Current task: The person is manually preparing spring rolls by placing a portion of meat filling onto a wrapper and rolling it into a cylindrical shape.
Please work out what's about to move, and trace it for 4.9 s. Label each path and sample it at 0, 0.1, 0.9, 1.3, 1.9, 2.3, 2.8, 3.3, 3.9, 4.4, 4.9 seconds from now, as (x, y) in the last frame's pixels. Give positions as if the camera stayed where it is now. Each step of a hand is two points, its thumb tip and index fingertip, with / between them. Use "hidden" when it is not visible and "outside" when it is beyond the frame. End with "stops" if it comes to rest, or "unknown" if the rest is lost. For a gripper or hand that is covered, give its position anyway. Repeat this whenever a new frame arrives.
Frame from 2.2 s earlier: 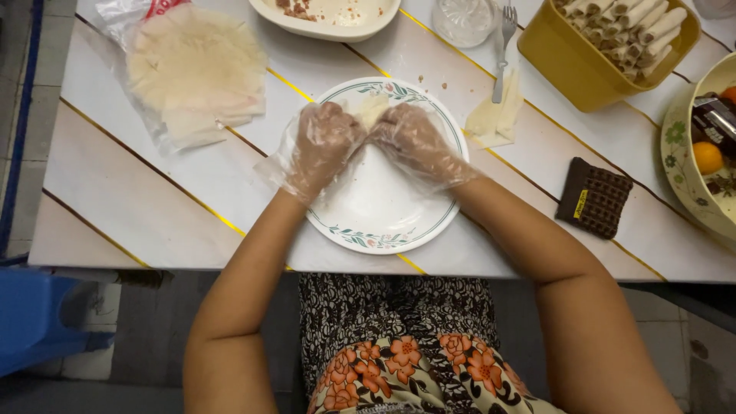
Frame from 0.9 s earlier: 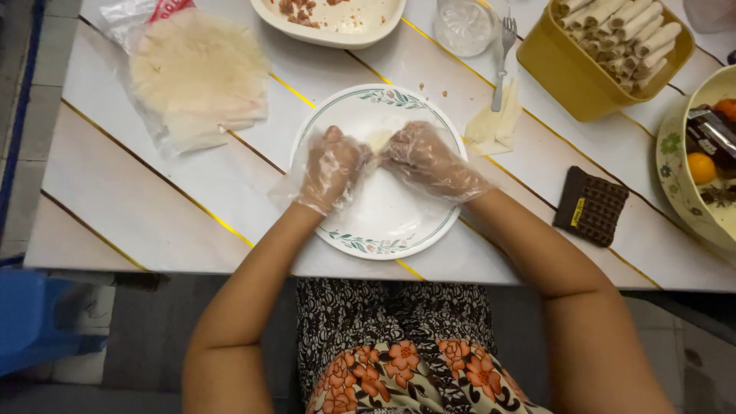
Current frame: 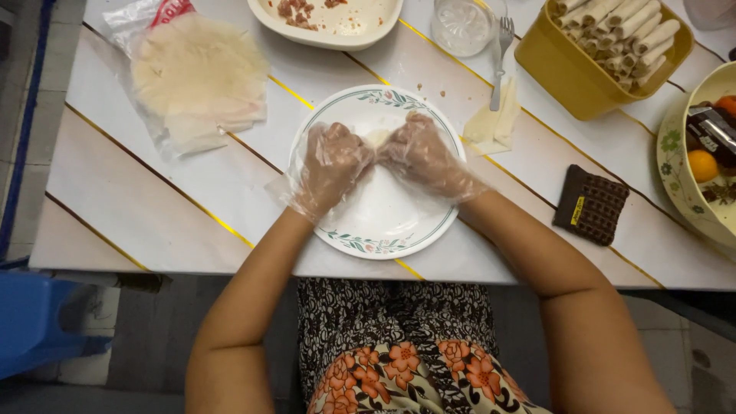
rolled spring roll: (375, 146) (375, 146) (372, 146) (374, 153) (375, 147) (380, 155) (398, 147) (580, 43) (674, 19) (636, 24) hidden
left hand: (369, 160)/(366, 156) (369, 159)/(364, 155) (357, 148)/(347, 160) (370, 160)/(368, 160) (373, 154)/(364, 151) (383, 159)/(380, 139) (393, 152)/(391, 135) (559, 52)/(555, 39) (571, 7)/outside (420, 41)/(416, 22) (331, 59)/(333, 22)
right hand: (378, 155)/(378, 153) (379, 149)/(376, 151) (375, 151)/(374, 144) (377, 147)/(376, 138) (383, 148)/(374, 140) (391, 148)/(387, 138) (405, 156)/(402, 132) (598, 47)/(605, 29) (706, 1)/outside outside/(648, 4) outside

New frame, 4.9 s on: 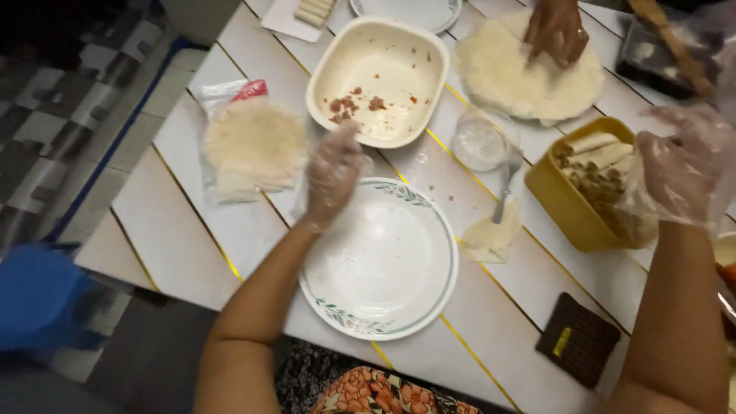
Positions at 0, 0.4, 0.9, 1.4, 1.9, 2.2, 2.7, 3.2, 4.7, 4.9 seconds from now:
left hand: (350, 151)/(354, 127) (350, 160)/(350, 137) (342, 153)/(348, 141) (343, 154)/(352, 139) (346, 153)/(353, 139) (339, 152)/(351, 138) (336, 150)/(350, 137) (336, 148)/(347, 133) (336, 144)/(345, 130) (330, 147)/(341, 133)
right hand: (648, 130)/(658, 115) (584, 58)/(583, 48) (569, 53)/(563, 56) (542, 71)/(543, 67) (535, 58)/(526, 62) (523, 69)/(516, 62) (468, 67)/(466, 58) (488, 68)/(484, 66) unknown

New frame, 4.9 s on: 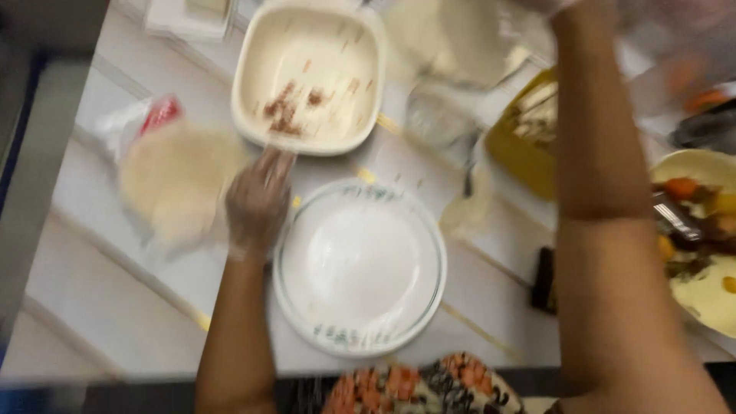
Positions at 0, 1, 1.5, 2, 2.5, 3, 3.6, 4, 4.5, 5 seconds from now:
thin round spring roll wrapper: hidden (372, 247) (372, 247) (372, 247) (372, 247) (372, 247) (349, 222) (349, 239) stops
thin round spring roll wrapper: hidden (463, 21) (432, 27) (408, 122) (380, 230) (383, 223) (350, 215) (349, 238) stops
portion of minced meat filling: hidden hidden hidden hidden hidden hidden (315, 109) (315, 109) (289, 107) (288, 110)
left hand: (282, 171)/(291, 152) (266, 164)/(280, 144) (272, 169)/(295, 149) (307, 200)/(309, 186) (311, 187)/(331, 186) (346, 215)/(339, 213) (326, 254)/(319, 248) (233, 169)/(227, 168) (222, 164)/(221, 171) (221, 162)/(223, 167)

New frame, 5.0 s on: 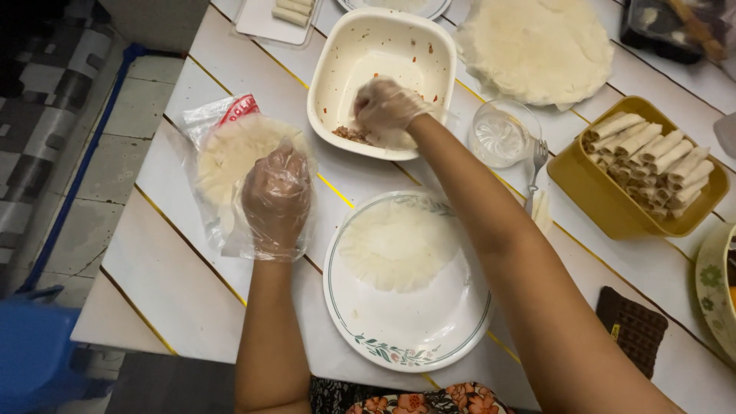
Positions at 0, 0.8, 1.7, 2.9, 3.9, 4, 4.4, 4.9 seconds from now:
portion of minced meat filling: (362, 112) (365, 111) (369, 115) (372, 112) (371, 108) (368, 108) (369, 106) (378, 92)
right hand: (365, 121)/(354, 125) (370, 124)/(358, 125) (380, 113)/(365, 113) (371, 113)/(365, 112) (377, 111)/(370, 113) (371, 107)/(363, 107) (365, 100)/(372, 112) (383, 93)/(370, 96)

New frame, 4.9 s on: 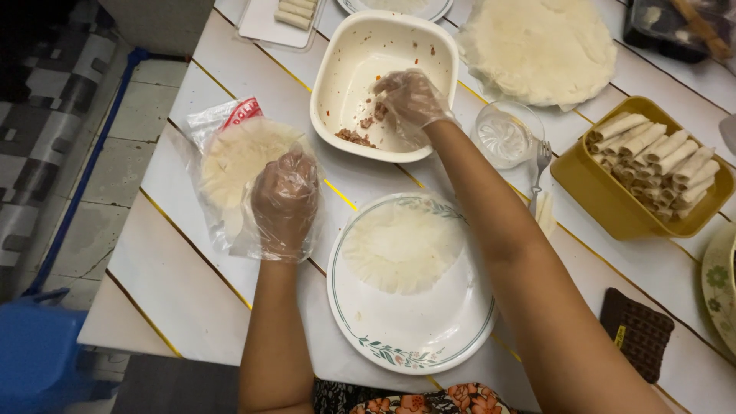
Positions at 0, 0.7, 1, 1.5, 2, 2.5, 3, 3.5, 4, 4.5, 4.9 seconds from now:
portion of minced meat filling: (381, 94) (381, 100) (372, 98) (386, 104) (379, 101) (407, 119) (417, 262) (408, 271) (412, 269) stops
left hand: (301, 160)/(300, 159) (300, 157)/(298, 170) (298, 157)/(295, 167) (302, 158)/(299, 172) (301, 160)/(301, 173) (331, 161)/(323, 165) (387, 258)/(389, 242) (401, 271)/(406, 263) (400, 268)/(400, 263) (407, 269)/(412, 264) (406, 269)/(408, 262)
right hand: (385, 95)/(372, 99) (383, 106)/(373, 106) (378, 101)/(371, 95) (385, 101)/(378, 90) (388, 107)/(375, 103) (410, 102)/(421, 107) (403, 262)/(403, 251) (405, 271)/(401, 262) (414, 270)/(410, 260) (436, 263)/(435, 261) (422, 264)/(417, 252)

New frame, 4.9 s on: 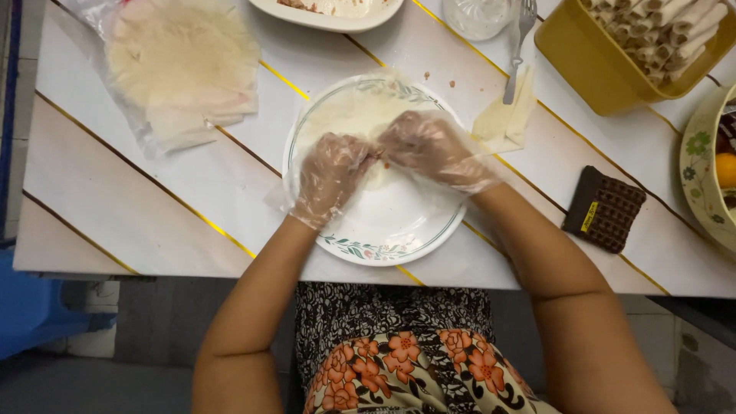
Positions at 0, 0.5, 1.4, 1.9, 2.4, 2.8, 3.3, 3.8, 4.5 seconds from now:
left hand: (371, 164)/(372, 156) (364, 166)/(365, 160) (362, 168)/(365, 145) (365, 160)/(367, 155) (355, 165)/(355, 147) (368, 160)/(369, 155) (306, 122)/(313, 91) (301, 123)/(304, 90) (342, 153)/(337, 145)
right hand: (385, 153)/(378, 139) (387, 161)/(379, 159) (389, 167)/(374, 145) (380, 158)/(373, 148) (379, 162)/(367, 141) (380, 158)/(372, 146) outside outside (361, 160)/(357, 152)

